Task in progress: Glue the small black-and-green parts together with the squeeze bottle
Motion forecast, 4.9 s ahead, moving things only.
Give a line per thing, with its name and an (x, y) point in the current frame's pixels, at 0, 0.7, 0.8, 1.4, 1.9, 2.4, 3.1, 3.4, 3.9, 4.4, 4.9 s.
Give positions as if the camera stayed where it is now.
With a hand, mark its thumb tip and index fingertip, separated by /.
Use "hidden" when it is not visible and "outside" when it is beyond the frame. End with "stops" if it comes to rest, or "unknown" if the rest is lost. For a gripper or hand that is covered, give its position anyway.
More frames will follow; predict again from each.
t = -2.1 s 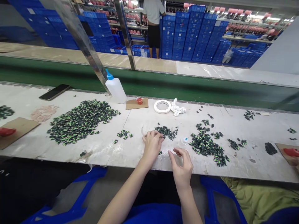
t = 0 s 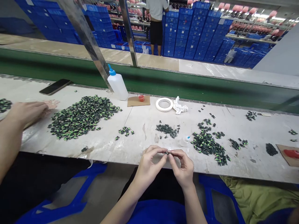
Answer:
small squeeze bottle with blue tip: (186, 140) (186, 140) (186, 140) (186, 140) (185, 140) (187, 144) (187, 149) (177, 148) stops
small black-and-green part: (167, 152) (169, 156) (169, 154) (193, 148) hidden hidden hidden hidden hidden hidden hidden
small bunch of black-and-green parts: (125, 131) (125, 131) (125, 131) (125, 131) (130, 131) (135, 136) (141, 142) stops
left hand: (165, 155)/(168, 152) (166, 158)/(169, 157) (166, 157)/(169, 152) (138, 142)/(138, 139) (134, 135)/(135, 127) (151, 141)/(155, 140) (160, 152)/(159, 149) (158, 147)/(158, 149) (157, 148)/(156, 146) stops
right hand: (171, 156)/(170, 154) (170, 157)/(177, 154) (171, 156)/(177, 152) (196, 150)/(197, 149) (179, 145)/(186, 136) (181, 144)/(186, 140) (187, 147)/(185, 148) (178, 145)/(178, 151) (176, 144)/(177, 151) (177, 144)/(178, 151) (176, 144)/(178, 153)

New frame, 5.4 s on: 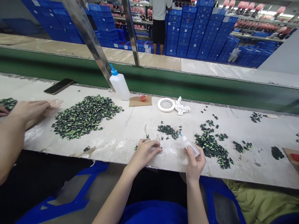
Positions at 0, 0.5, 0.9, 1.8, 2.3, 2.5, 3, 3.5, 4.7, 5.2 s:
small squeeze bottle with blue tip: (189, 146) (185, 140) (185, 140) (185, 140) (185, 140) (185, 140) (185, 140) (185, 140) (186, 152) (184, 152)
small black-and-green part: (161, 149) (161, 149) (162, 149) (164, 151) (166, 156) (167, 158) (167, 164) hidden hidden hidden
left hand: (161, 148)/(160, 147) (162, 139)/(163, 140) (163, 147)/(168, 150) (159, 150)/(163, 151) (164, 158)/(167, 157) (165, 160)/(168, 159) (165, 165)/(168, 163) (145, 139)/(150, 140) (164, 152)/(166, 152) (164, 151)/(165, 152)
right hand: (188, 146)/(192, 146) (181, 144)/(197, 138) (169, 150)/(167, 148) (166, 152)/(164, 152) (169, 159)/(169, 154) (170, 161)/(171, 152) (168, 165)/(171, 158) (199, 150)/(202, 145) (187, 149)/(187, 155) (184, 148)/(185, 156)

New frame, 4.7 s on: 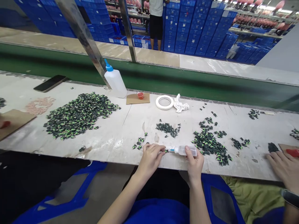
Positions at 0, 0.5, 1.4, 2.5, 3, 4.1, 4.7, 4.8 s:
small squeeze bottle with blue tip: (185, 151) (184, 150) (184, 151) (186, 141) stops
small black-and-green part: (166, 151) (166, 150) (166, 151) (167, 152) (167, 152) (168, 151) (170, 155) (171, 156)
left hand: (163, 151)/(165, 150) (163, 150)/(165, 151) (163, 151)/(165, 150) (166, 135)/(168, 134) (168, 133)/(170, 136) (165, 152)/(167, 151) (167, 155)/(169, 155) (168, 157)/(170, 156)
right hand: (186, 147)/(186, 153) (184, 146)/(184, 154) (186, 146)/(188, 154) (178, 152)/(185, 150) (173, 152)/(175, 151) (172, 152)/(170, 150) (172, 156)/(171, 157) (172, 157)/(172, 158)

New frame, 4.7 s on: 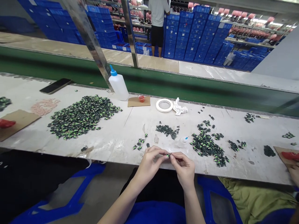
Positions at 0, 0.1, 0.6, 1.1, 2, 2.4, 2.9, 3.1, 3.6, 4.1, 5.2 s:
small squeeze bottle with blue tip: (184, 141) (184, 141) (184, 141) (184, 141) (186, 146) (188, 152) (180, 152) (180, 152) (181, 152) (181, 152) (185, 141)
small black-and-green part: (169, 155) (170, 155) (169, 160) (175, 159) hidden hidden hidden hidden hidden hidden hidden
left hand: (166, 155)/(168, 155) (167, 157)/(169, 156) (167, 160)/(169, 159) (170, 158)/(172, 151) (156, 144)/(161, 145) (161, 150)/(165, 148) (162, 151)/(160, 149) (162, 150)/(160, 149) (162, 151)/(160, 150) (162, 151)/(160, 149) (155, 134)/(159, 135)
right hand: (171, 156)/(170, 157) (171, 157)/(171, 157) (171, 161)/(172, 151) (179, 159)/(177, 157) (180, 148)/(186, 147) (188, 151)/(188, 153) (182, 149)/(182, 157) (181, 149)/(182, 158) (182, 149)/(183, 158) (182, 148)/(185, 158) (177, 153)/(180, 152)

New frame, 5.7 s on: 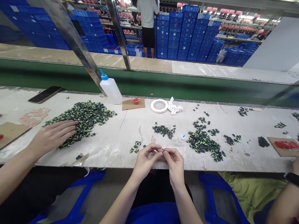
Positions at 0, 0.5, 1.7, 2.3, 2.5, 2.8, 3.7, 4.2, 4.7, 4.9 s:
small squeeze bottle with blue tip: (182, 139) (182, 139) (182, 139) (182, 139) (182, 139) (182, 139) (187, 151) (178, 151) stops
small black-and-green part: (162, 150) (162, 150) (164, 157) (166, 159) (167, 162) hidden hidden hidden hidden hidden
left hand: (161, 151)/(161, 149) (160, 151)/(162, 150) (163, 159)/(165, 157) (161, 156)/(167, 158) (164, 161)/(170, 162) (146, 148)/(151, 146) (158, 152)/(161, 149) (159, 150)/(157, 148) stops
right hand: (165, 150)/(165, 151) (170, 152)/(167, 149) (165, 159)/(167, 153) (165, 160)/(167, 150) (166, 164)/(167, 155) (194, 147)/(199, 142) (182, 150)/(185, 148) (176, 148)/(176, 151) stops

